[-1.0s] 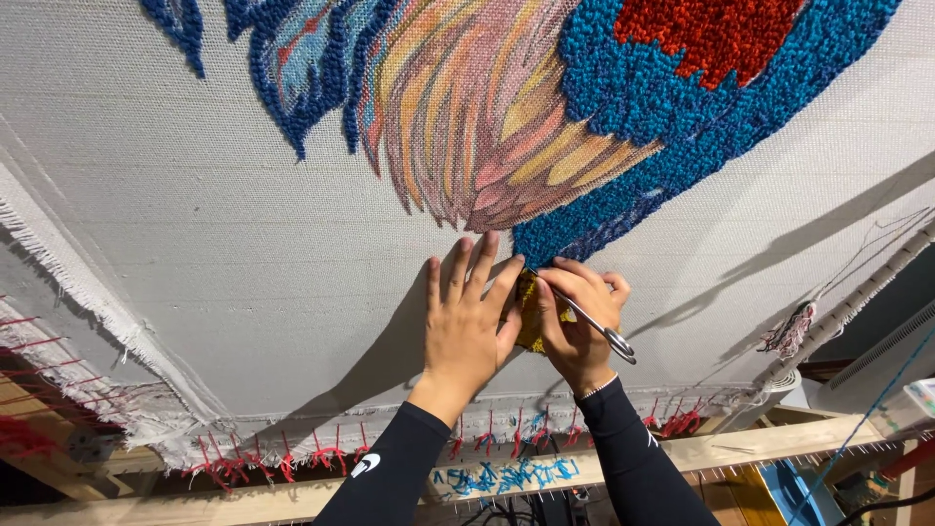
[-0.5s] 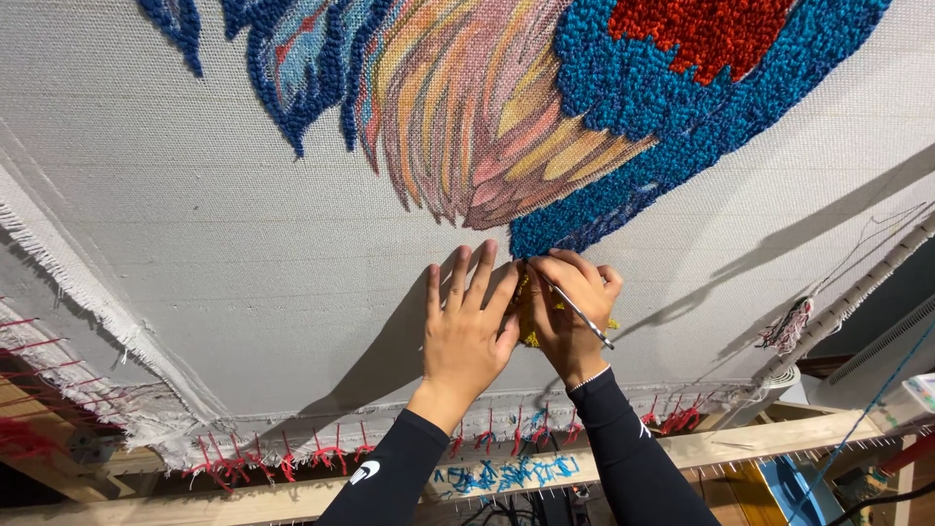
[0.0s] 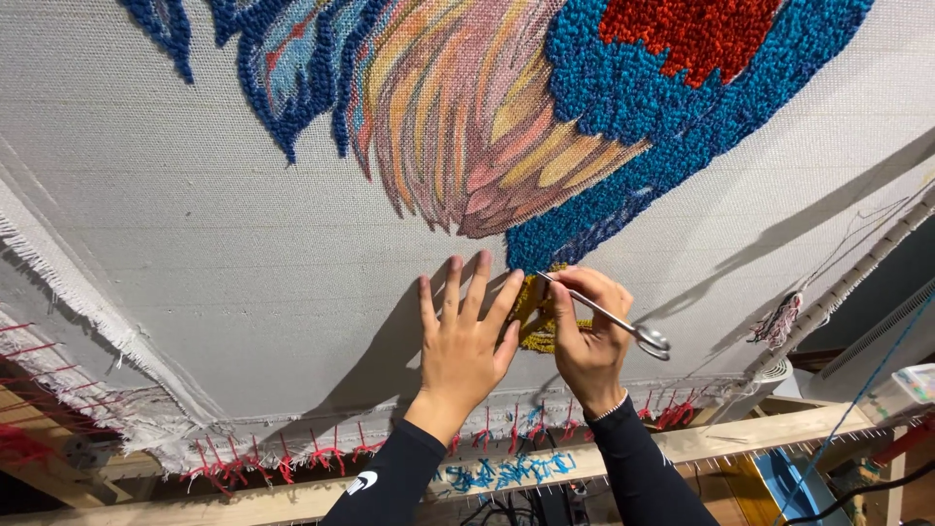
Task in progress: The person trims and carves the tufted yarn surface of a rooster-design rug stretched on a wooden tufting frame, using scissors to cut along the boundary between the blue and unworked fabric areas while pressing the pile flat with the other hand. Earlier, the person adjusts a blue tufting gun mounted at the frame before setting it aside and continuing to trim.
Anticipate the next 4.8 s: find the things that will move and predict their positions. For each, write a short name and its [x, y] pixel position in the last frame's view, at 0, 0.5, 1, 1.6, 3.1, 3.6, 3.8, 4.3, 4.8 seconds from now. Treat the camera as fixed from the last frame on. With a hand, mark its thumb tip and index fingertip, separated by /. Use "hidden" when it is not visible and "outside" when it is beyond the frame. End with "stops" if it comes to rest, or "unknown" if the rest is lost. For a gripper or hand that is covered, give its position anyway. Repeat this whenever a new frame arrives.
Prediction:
small silver scissors: [611, 317] [602, 326] [580, 330] [579, 330] [589, 303] [606, 302] [603, 305] [593, 299] [597, 307]
left hand: [515, 322]/[519, 272] [517, 325]/[518, 273] [506, 330]/[507, 273] [506, 324]/[504, 274] [505, 310]/[509, 251] [514, 301]/[513, 246] stops
right hand: [554, 290]/[559, 278] [548, 288]/[551, 278] [525, 287]/[528, 278] [526, 288]/[528, 277] [528, 265]/[531, 257] [546, 261]/[548, 254] [544, 264]/[546, 256] [535, 257]/[540, 249] [539, 265]/[541, 258]

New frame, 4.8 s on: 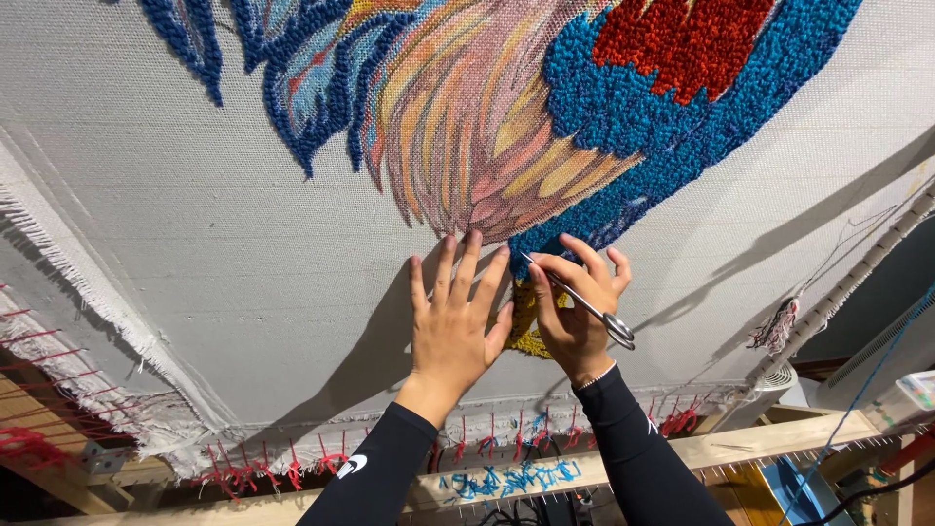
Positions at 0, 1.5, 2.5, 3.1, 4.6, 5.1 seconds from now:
small silver scissors: [589, 307] [597, 312] [594, 304] [594, 294] [590, 297] [572, 295]
right hand: [534, 269]/[535, 262] [543, 270]/[546, 263] [540, 266]/[544, 260] [541, 260]/[546, 254] [536, 256]/[541, 251] [533, 254]/[535, 240]

